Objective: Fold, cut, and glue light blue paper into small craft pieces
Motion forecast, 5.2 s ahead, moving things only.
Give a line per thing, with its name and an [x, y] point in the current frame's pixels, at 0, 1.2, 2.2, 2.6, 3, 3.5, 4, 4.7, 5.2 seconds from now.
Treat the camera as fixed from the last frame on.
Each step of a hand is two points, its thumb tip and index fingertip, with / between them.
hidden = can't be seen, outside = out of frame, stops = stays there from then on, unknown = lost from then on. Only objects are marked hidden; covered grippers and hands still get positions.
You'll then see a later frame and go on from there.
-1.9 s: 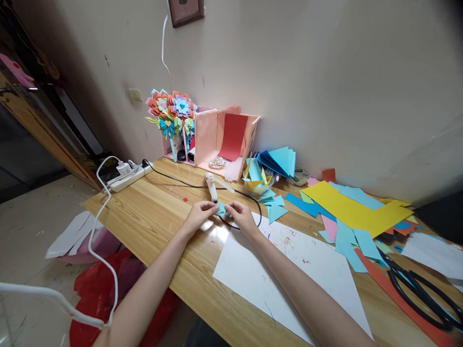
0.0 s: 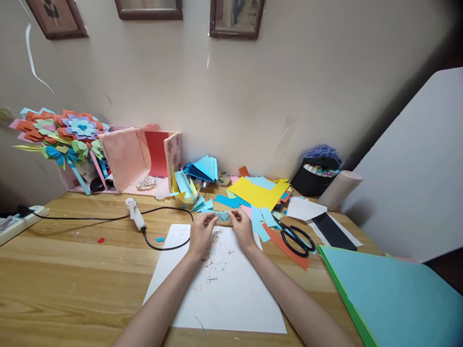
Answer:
light blue paper square: hidden [209, 214] [219, 241] [226, 248] [222, 249] [221, 248] [226, 252] stops
left hand: [217, 217]/[217, 215] [207, 219]/[205, 220] [221, 245]/[225, 242] [229, 253]/[232, 249] [225, 242]/[229, 251] [226, 248]/[227, 255] [227, 246]/[232, 256] [231, 249]/[231, 258] [231, 248]/[230, 257]
right hand: [230, 211]/[229, 214] [233, 212]/[234, 203] [230, 249]/[230, 252] [236, 241]/[239, 251] [231, 249]/[233, 255] [228, 252]/[237, 260] [229, 248]/[239, 255] [229, 247]/[240, 256] [232, 242]/[237, 241]

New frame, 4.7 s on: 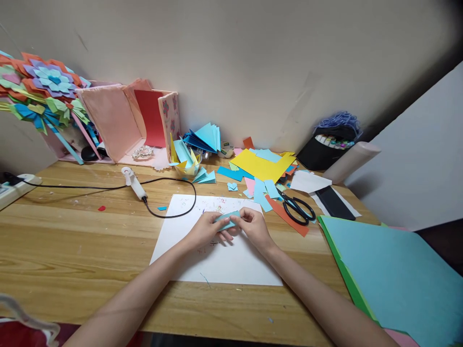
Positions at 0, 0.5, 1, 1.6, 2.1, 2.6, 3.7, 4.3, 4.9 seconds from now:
left hand: [235, 217]/[233, 226] [234, 217]/[232, 225] [232, 223]/[233, 230] [229, 215]/[228, 227] [224, 214]/[221, 225] [224, 213]/[222, 224] [224, 209]/[222, 215] [223, 211]/[222, 218] [225, 217]/[226, 220]
right hand: [231, 216]/[242, 224] [235, 212]/[240, 210] [234, 216]/[234, 218] [228, 219]/[232, 222] [227, 218]/[231, 222] [229, 216]/[231, 221] [230, 215]/[227, 222] [229, 215]/[230, 221] [230, 218]/[233, 222]

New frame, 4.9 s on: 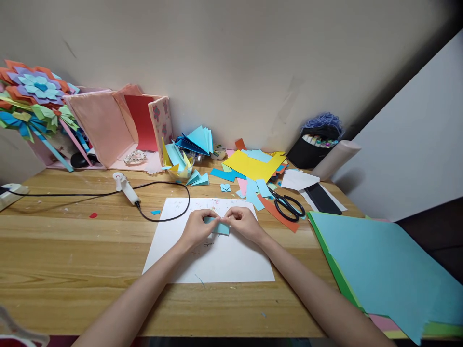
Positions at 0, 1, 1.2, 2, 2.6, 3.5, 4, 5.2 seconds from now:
light blue paper square: [219, 227] [218, 222] [221, 220] [222, 216] [219, 218] [217, 215] [219, 217] [225, 216]
left hand: [218, 218]/[219, 221] [215, 210]/[220, 220] [223, 223]/[224, 212] [223, 215]/[229, 215] [216, 209]/[224, 222] [219, 212]/[221, 215] [225, 222]/[229, 220] [224, 214]/[232, 220]
right hand: [222, 218]/[226, 223] [222, 215]/[222, 221] [225, 212]/[226, 218] [231, 208]/[229, 203] [227, 212]/[226, 209] [233, 217]/[223, 215] [226, 221]/[227, 225] [231, 210]/[238, 211]

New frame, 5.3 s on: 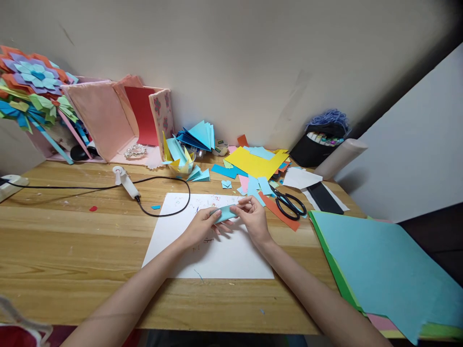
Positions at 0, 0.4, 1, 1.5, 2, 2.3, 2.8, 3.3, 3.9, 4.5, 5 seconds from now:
light blue paper square: [226, 213] [223, 215] [222, 211] [220, 211] [221, 211] [221, 211] [225, 212] [215, 206] [222, 209] [220, 215] [222, 218]
left hand: [224, 210]/[232, 218] [222, 212]/[225, 218] [223, 209]/[224, 213] [222, 208]/[222, 214] [227, 217]/[221, 218] [228, 216]/[222, 222] [223, 215]/[220, 213] [215, 211]/[211, 210] [221, 212]/[219, 212] [222, 212]/[219, 216] [219, 226]/[217, 222]
right hand: [232, 206]/[239, 203] [226, 211]/[227, 205] [221, 214]/[222, 222] [230, 204]/[228, 216] [225, 211]/[234, 216] [224, 211]/[233, 215] [223, 219]/[224, 221] [242, 207]/[243, 210] [237, 212]/[231, 200] [234, 226]/[223, 227] [230, 231]/[230, 234]

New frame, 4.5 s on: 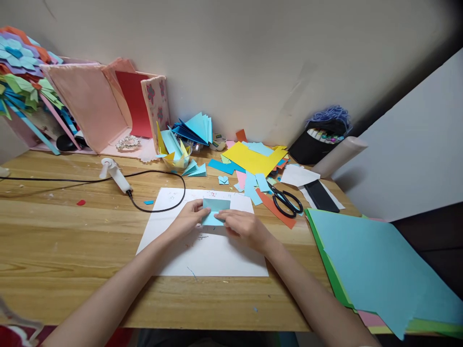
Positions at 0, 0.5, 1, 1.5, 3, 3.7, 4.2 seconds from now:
light blue paper square: [216, 212] [217, 215] [216, 213] [216, 214] [218, 213] [218, 225] [213, 226]
left hand: [218, 209]/[214, 212] [214, 223]/[212, 219] [211, 218]/[208, 225] [212, 218]/[207, 220] [215, 222]/[217, 221] [221, 213]/[220, 220] [218, 213]/[217, 222]
right hand: [229, 224]/[218, 225] [225, 229]/[225, 232] [224, 220]/[225, 222] [223, 217]/[224, 219] [224, 220]/[223, 223] [227, 216]/[224, 216] [227, 224]/[216, 221]

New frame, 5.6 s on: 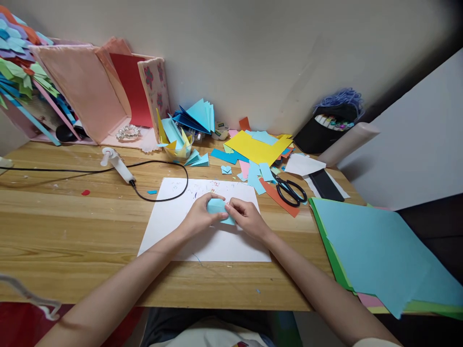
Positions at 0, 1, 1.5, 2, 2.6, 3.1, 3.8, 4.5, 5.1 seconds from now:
light blue paper square: [221, 210] [225, 216] [228, 217] [227, 220] [228, 223] [226, 208] stops
left hand: [227, 214]/[225, 200] [221, 206]/[230, 202] [224, 207]/[231, 208] [228, 213]/[222, 216] [234, 219]/[226, 225] [219, 209]/[224, 210] [218, 209]/[222, 212] [218, 218]/[223, 218] [220, 209]/[219, 213]
right hand: [226, 207]/[234, 217] [230, 205]/[236, 218] [232, 206]/[237, 216] [229, 208]/[235, 218] [227, 208]/[230, 218] [229, 211]/[227, 214] [229, 215]/[225, 217] [233, 217]/[229, 219] [231, 212]/[232, 213]

